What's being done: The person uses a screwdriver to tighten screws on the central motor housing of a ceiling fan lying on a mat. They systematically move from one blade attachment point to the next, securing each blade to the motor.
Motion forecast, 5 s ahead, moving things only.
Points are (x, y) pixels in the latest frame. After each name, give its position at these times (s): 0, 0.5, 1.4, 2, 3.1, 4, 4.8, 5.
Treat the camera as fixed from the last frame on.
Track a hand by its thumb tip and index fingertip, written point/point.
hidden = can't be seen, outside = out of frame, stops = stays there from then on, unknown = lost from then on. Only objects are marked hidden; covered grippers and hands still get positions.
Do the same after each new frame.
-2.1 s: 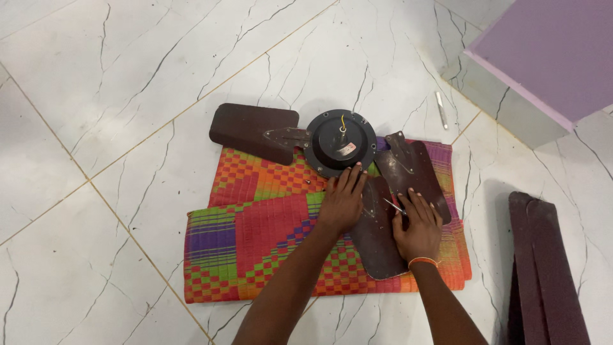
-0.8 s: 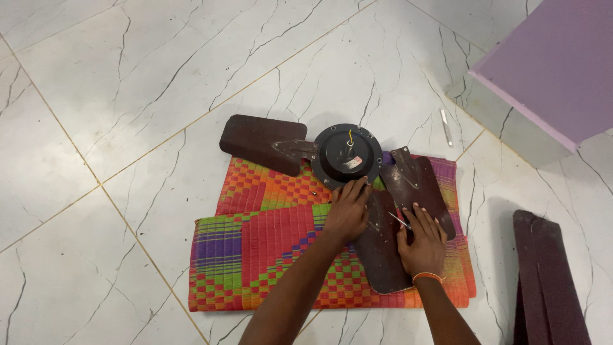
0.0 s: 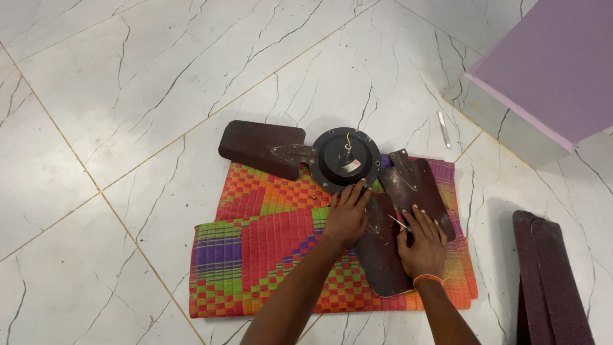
small screwdriver with clear handle and red cap: (403, 225) (403, 225) (418, 207) (393, 189) (382, 183) (373, 173) stops
left hand: (364, 214)/(368, 189) (366, 212)/(368, 186) (356, 192)/(361, 156) stops
right hand: (403, 229)/(406, 211) (402, 230)/(405, 211) (421, 216)/(420, 201) (398, 199)/(399, 186) (386, 187)/(391, 177) (377, 175)/(378, 161) (373, 168)/(368, 154) (376, 169)/(371, 158)

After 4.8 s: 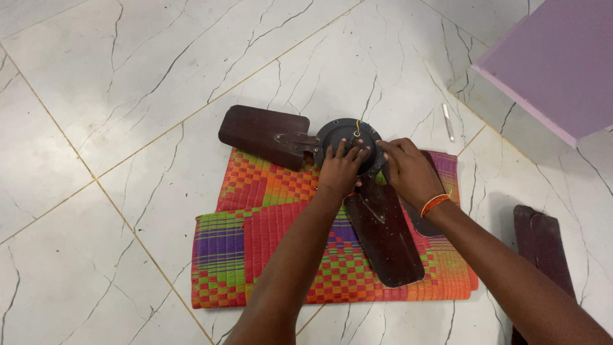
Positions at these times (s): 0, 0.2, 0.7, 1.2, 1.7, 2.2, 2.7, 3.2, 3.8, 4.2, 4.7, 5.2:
small screwdriver with clear handle and red cap: (384, 156) (385, 158) (386, 158) (379, 163) (380, 162) (380, 163) (355, 197) (344, 217) (360, 198) (396, 161) (389, 162) (389, 161)
right hand: (385, 157)/(378, 143) (387, 158)/(381, 147) (387, 155)/(386, 148) (378, 160)/(375, 150) (380, 160)/(380, 149) (379, 161)/(378, 151) (385, 171)/(380, 161) (359, 212)/(350, 202) (365, 205)/(365, 193) (396, 162)/(404, 153) (390, 164)/(397, 155) (388, 163)/(394, 153)

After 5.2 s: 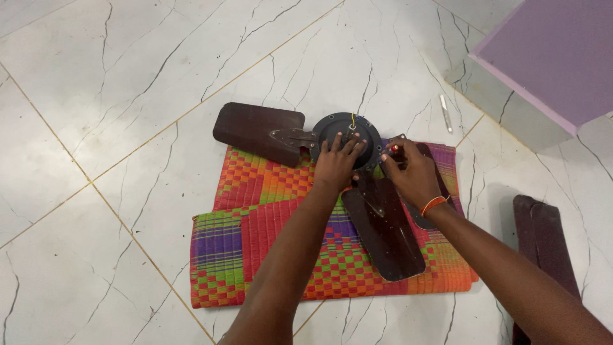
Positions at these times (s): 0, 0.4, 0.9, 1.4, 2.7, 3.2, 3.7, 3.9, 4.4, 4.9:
small screwdriver with clear handle and red cap: (385, 155) (384, 155) (379, 156) (380, 155) (372, 158) (377, 156) (375, 152) (375, 155) stops
left hand: (357, 178)/(364, 140) (357, 178)/(364, 139) (357, 178)/(364, 140) (357, 179)/(364, 140) (354, 179)/(362, 140) (353, 179)/(362, 140) (352, 173)/(359, 139) (350, 167)/(357, 137) (348, 186)/(354, 149) (364, 204)/(357, 151)
right hand: (384, 157)/(390, 147) (383, 159)/(388, 143) (383, 153)/(382, 138) (384, 151)/(384, 141) (374, 159)/(372, 142) (385, 153)/(375, 145) (381, 149)/(372, 134) (382, 150)/(376, 140) (385, 147)/(378, 136) (376, 147)/(376, 137)

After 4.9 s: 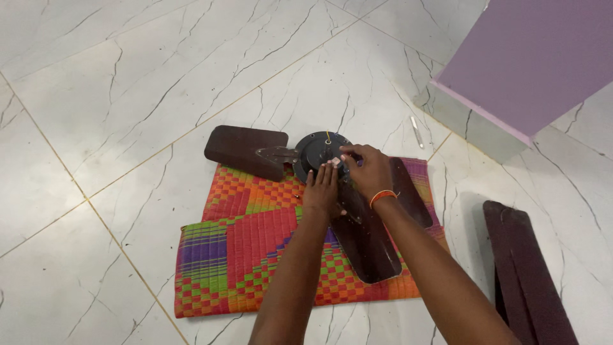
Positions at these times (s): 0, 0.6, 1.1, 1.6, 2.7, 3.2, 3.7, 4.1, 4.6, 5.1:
left hand: (343, 214)/(333, 166) (342, 206)/(330, 166) (337, 206)/(326, 179) (335, 208)/(325, 180) stops
right hand: (343, 156)/(343, 148) (353, 152)/(353, 143) (353, 155)/(348, 146) (353, 154)/(358, 143) (343, 154)/(348, 150) (344, 155)/(349, 150) (353, 154)/(354, 143) (354, 158)/(358, 151) (344, 163)/(339, 153) (343, 162)/(339, 150)

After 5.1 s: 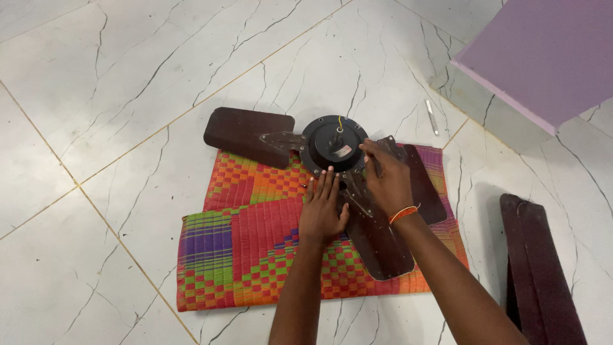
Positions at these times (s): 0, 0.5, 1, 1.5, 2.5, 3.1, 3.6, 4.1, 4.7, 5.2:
small screwdriver with clear handle and red cap: (361, 160) (360, 161) (365, 162) (368, 162) (376, 164) (374, 165) (374, 166) (378, 174) (380, 192) (379, 190)
right hand: (365, 157)/(362, 143) (368, 160)/(362, 145) (373, 160)/(374, 152) (372, 165)/(375, 155) (382, 169)/(383, 156) (381, 167)/(384, 156) (382, 168)/(387, 157) (388, 175)/(394, 167) (390, 206)/(396, 199) (384, 205)/(392, 202)

